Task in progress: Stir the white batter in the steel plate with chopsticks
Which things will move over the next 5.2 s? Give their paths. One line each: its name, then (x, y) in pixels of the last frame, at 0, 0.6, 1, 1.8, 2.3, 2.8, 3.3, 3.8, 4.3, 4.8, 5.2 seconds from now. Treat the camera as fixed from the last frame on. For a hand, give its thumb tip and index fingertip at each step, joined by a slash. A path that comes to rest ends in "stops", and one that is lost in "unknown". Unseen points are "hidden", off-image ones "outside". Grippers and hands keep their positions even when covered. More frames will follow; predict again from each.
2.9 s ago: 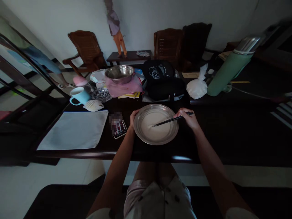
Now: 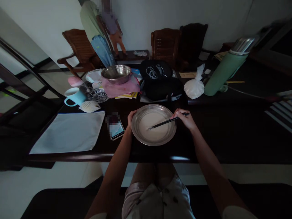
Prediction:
pair of black chopsticks: (169, 121) (176, 120) (174, 119) (173, 118) (175, 119) (177, 120) (173, 122) (169, 120) (170, 118) (173, 117) (173, 118)
right hand: (177, 112)/(176, 118) (182, 108)/(180, 117) (181, 109)/(179, 117) (181, 108)/(179, 116) (181, 109)/(179, 117) (182, 108)/(180, 117) (179, 110)/(178, 117) (177, 111)/(176, 117) (177, 110)/(176, 116) (180, 109)/(178, 116) (180, 109)/(179, 116)

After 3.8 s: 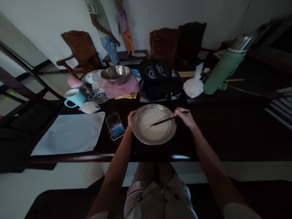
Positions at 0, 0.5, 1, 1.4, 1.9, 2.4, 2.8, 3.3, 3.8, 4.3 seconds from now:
pair of black chopsticks: (169, 119) (170, 117) (173, 116) (173, 116) (176, 118) (173, 121) (173, 121) (170, 119) (171, 116) (175, 117)

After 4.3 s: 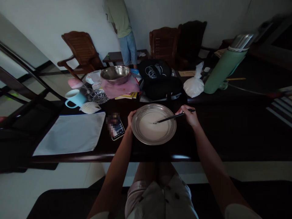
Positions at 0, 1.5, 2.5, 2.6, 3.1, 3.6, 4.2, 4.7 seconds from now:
pair of black chopsticks: (175, 117) (170, 120) (175, 117) (174, 120) (169, 120) (170, 117) (176, 119) (172, 120)

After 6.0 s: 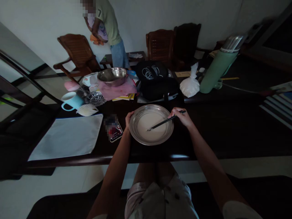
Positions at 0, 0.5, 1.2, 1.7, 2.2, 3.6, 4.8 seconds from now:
pair of black chopsticks: (167, 120) (167, 119) (168, 120) (166, 119) (169, 117) (174, 118) (170, 116)

